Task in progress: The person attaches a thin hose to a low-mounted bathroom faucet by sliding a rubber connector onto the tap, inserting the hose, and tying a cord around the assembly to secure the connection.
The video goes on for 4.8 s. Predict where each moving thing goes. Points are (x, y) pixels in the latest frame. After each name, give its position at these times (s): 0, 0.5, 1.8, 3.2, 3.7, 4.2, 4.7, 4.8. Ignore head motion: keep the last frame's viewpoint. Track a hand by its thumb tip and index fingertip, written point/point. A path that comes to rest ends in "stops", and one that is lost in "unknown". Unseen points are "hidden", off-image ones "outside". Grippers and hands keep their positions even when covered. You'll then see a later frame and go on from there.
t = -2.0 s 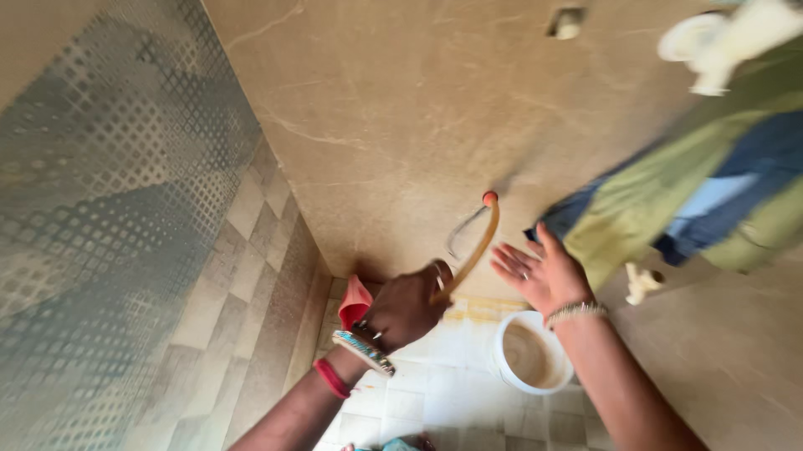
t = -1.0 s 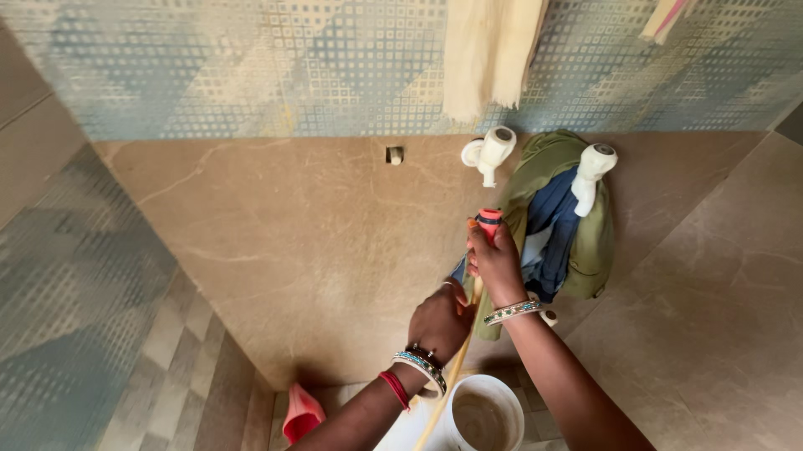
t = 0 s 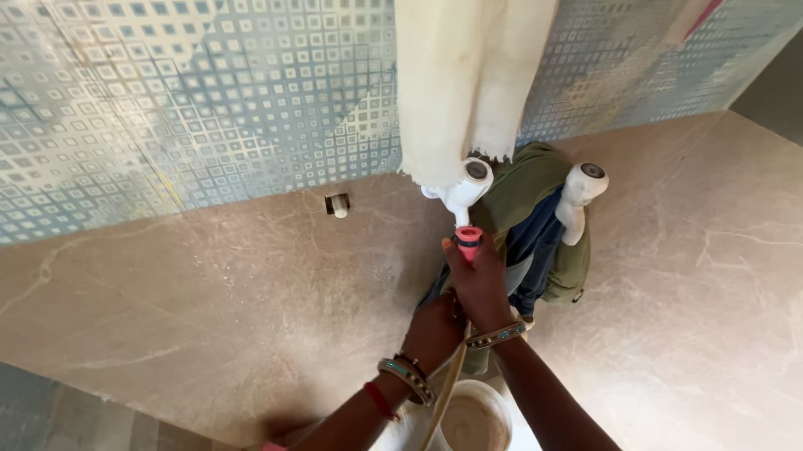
thin yellowish hose: (450, 380) (468, 370) (457, 360) (485, 361) (480, 369) (468, 413) outside outside
red rubber connector: (468, 243) (470, 244) (472, 245) (470, 238) (470, 243) (482, 278) (482, 285) (473, 288)
dark cord: (467, 244) (469, 246) (460, 249) (453, 262) (449, 269) (456, 269) (458, 282) (464, 278)
left hand: (465, 308)/(461, 306) (474, 314)/(466, 307) (462, 297)/(453, 287) (484, 310)/(475, 312) (482, 305)/(470, 301) (464, 304)/(458, 289) (458, 297)/(457, 275) (457, 297)/(456, 282)
right hand: (446, 244)/(458, 244) (448, 250)/(456, 246) (451, 251)/(459, 247) (446, 243)/(459, 253) (442, 249)/(455, 254) (466, 298)/(466, 276) (491, 315)/(478, 264) (509, 296)/(498, 258)

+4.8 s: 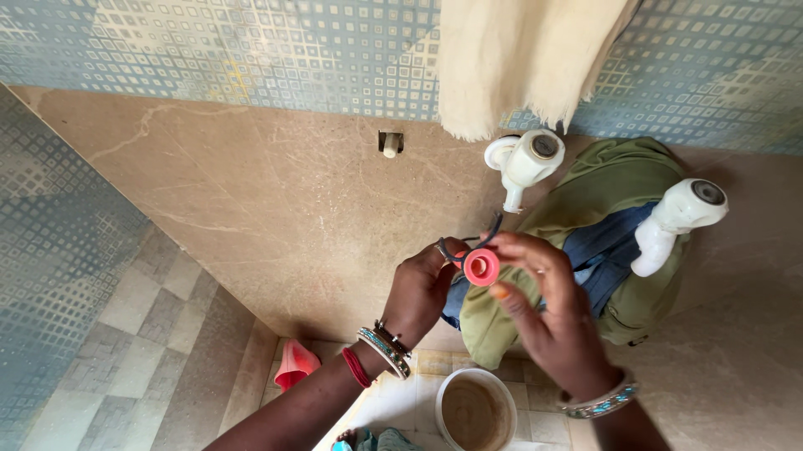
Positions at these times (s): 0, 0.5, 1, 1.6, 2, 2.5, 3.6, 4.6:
thin yellowish hose: (358, 411) (371, 404) (363, 403) (376, 384) (383, 392) (357, 415) (371, 412) (414, 390)
red rubber connector: (481, 267) (472, 278) (487, 277) (479, 283) (478, 267) (494, 283) (491, 267) (489, 255)
dark cord: (468, 248) (460, 274) (481, 287) (471, 275) (466, 242) (481, 269) (478, 262) (479, 251)
left hand: (459, 266)/(465, 251) (460, 281)/(464, 272) (465, 285)/(473, 272) (464, 291)/(469, 286) (488, 282)/(479, 258) (491, 298)/(490, 277) (490, 284)/(489, 262) (498, 277)/(498, 269)
right hand: (492, 287)/(502, 242) (509, 296)/(493, 277) (518, 300)/(526, 287) (518, 299)/(502, 287) (497, 282)/(504, 265) (513, 302)/(518, 289) (521, 270)/(528, 249) (499, 252)/(504, 239)

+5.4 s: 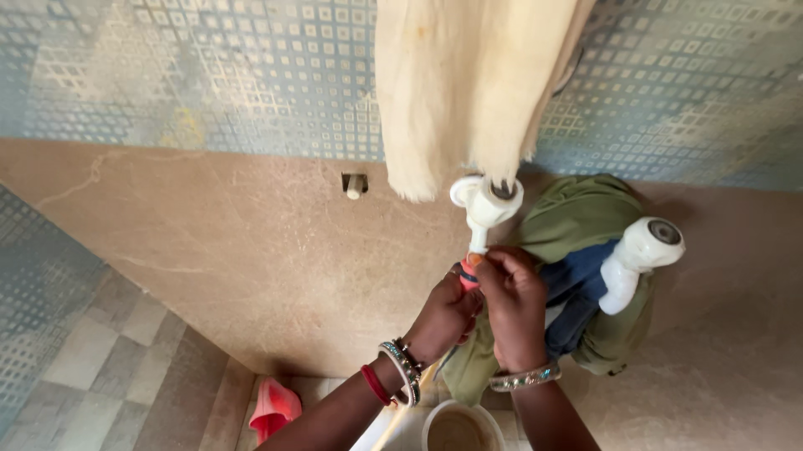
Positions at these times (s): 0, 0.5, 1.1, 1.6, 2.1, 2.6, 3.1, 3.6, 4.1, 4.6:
thin yellowish hose: (424, 378) (418, 372) (422, 374) (467, 283) (472, 266) (431, 332) (383, 408) (436, 394) (446, 402) (413, 407)
red rubber connector: (469, 274) (467, 276) (463, 269) (460, 303) (456, 318) (466, 321) (467, 255) (472, 253) (478, 273) (443, 305)
dark cord: (465, 276) (466, 279) (456, 290) (448, 297) (440, 310) (445, 280) (451, 247) (454, 240) (469, 272) (416, 319)
left hand: (478, 293)/(480, 287) (481, 289)/(472, 298) (479, 286)/(479, 291) (466, 317)/(456, 309) (463, 327)/(454, 325) (472, 339)/(468, 338) (480, 268)/(475, 261) (499, 253)/(480, 260) (493, 287)/(486, 285) (426, 279)/(437, 273)
right hand: (479, 261)/(475, 254) (490, 264)/(455, 258) (473, 263)/(456, 253) (477, 263)/(460, 260) (470, 268)/(452, 277) (473, 270)/(457, 279) (484, 282)/(477, 258) (467, 291)/(476, 264) (497, 273)/(468, 267) (523, 282)/(522, 250)

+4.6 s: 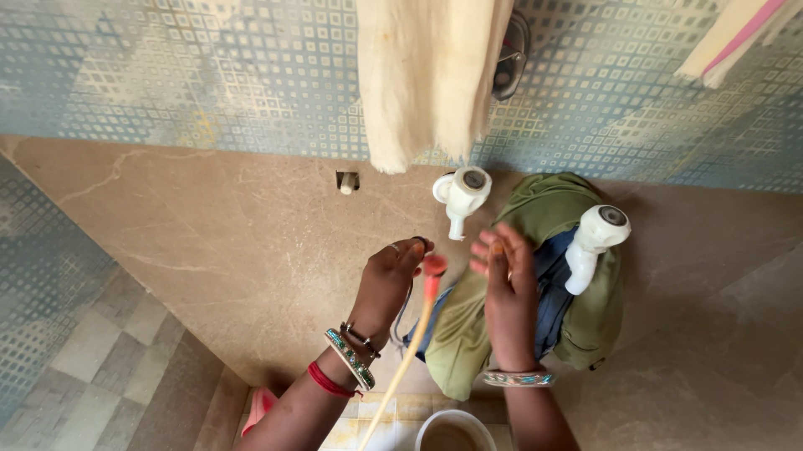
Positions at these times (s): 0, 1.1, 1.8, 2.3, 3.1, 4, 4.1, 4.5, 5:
thin yellowish hose: (408, 360) (387, 408) (359, 447) (466, 259) (398, 405) (459, 257) (458, 254) (461, 258) (462, 260)
red rubber connector: (433, 274) (423, 289) (462, 281) (451, 293) (444, 292) (445, 290) (444, 289) (446, 287) (453, 283)
dark cord: (410, 286) (410, 292) (447, 277) (445, 282) (436, 283) (432, 274) (431, 272) (431, 273) (442, 280)
left hand: (418, 250)/(428, 249) (427, 331)/(433, 335) (451, 309)/(441, 285) (457, 314)/(444, 299) (452, 307)/(455, 314) (447, 310)/(436, 301) (443, 309)/(435, 300) (454, 302)/(442, 293) (463, 303)/(446, 313)
right hand: (496, 246)/(496, 224) (419, 300)/(422, 267) (458, 280)/(454, 267) (461, 274)/(447, 267) (452, 266)/(441, 259) (448, 256)/(445, 261) (450, 259)/(444, 257) (457, 267)/(446, 252) (465, 258)/(447, 264)

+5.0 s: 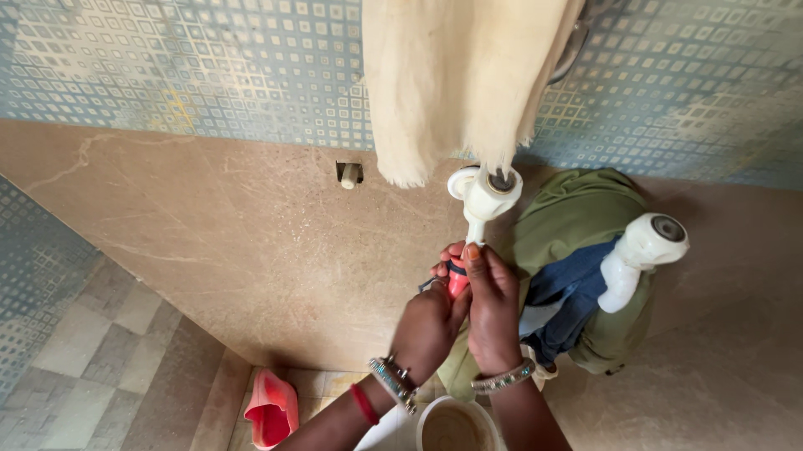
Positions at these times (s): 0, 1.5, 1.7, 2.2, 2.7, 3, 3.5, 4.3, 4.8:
thin yellowish hose: (469, 251) (462, 249) (449, 322) (446, 327) (442, 330) (445, 334) (454, 330) (424, 327) hidden
red rubber connector: (458, 276) (458, 267) (467, 254) (461, 276) (449, 286) (460, 285) (463, 277) (459, 268) (467, 274)
dark cord: (445, 272) (444, 264) (454, 256) (444, 276) (435, 269) (453, 278) (460, 278) (442, 274) (467, 281)
left hand: (468, 297)/(449, 305) (457, 299)/(453, 272) (442, 329)/(446, 339) (443, 332)/(441, 345) (436, 333)/(432, 355) (440, 338)/(434, 357) (454, 339)/(448, 354) (423, 331)/(421, 339) (437, 340)/(440, 343)
right hand: (473, 252)/(453, 256) (452, 268)/(448, 251) (466, 259)/(452, 247) (448, 284)/(447, 277) (463, 261)/(449, 263) (481, 259)/(456, 265) (476, 256)/(459, 268) (461, 264)/(444, 260) (449, 270)/(453, 260)

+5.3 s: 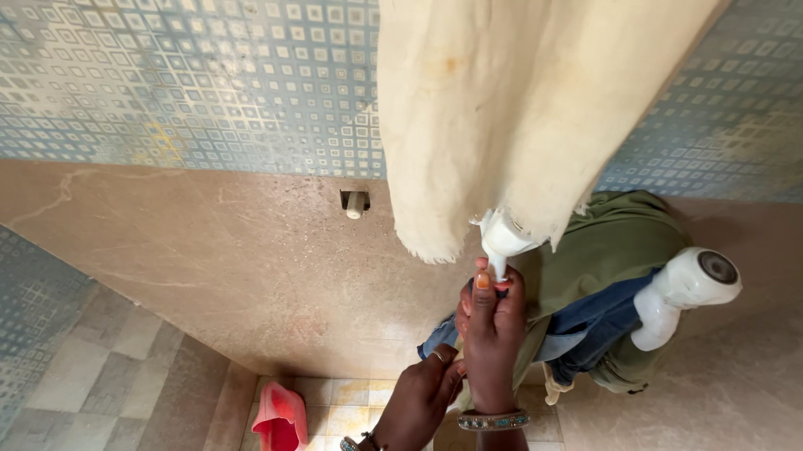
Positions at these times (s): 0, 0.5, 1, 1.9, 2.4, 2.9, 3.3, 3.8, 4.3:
thin yellowish hose: hidden hidden (469, 358) (463, 337) (482, 352) (480, 328) (446, 387) (457, 381) (467, 375)
red rubber connector: (498, 286) (497, 285) (497, 288) (483, 269) (494, 281) (496, 268) (484, 271) (506, 286) (499, 279)
dark cord: (488, 289) (486, 281) (481, 280) (471, 272) (465, 268) (472, 265) hidden hidden hidden
left hand: (463, 364)/(462, 364) (448, 353)/(444, 347) (466, 368)/(464, 365) (473, 373)/(474, 363) (481, 366)/(476, 350) (476, 343)/(471, 331) (491, 272)/(492, 276) (528, 288)/(500, 255) (514, 274)/(497, 273)
right hand: (480, 280)/(474, 264) (480, 287)/(474, 282) (510, 289)/(483, 281) (490, 260)/(476, 272) (513, 264)/(486, 270) (500, 278)/(485, 262) (497, 271)/(473, 263) (531, 283)/(505, 267) (513, 278)/(499, 262)

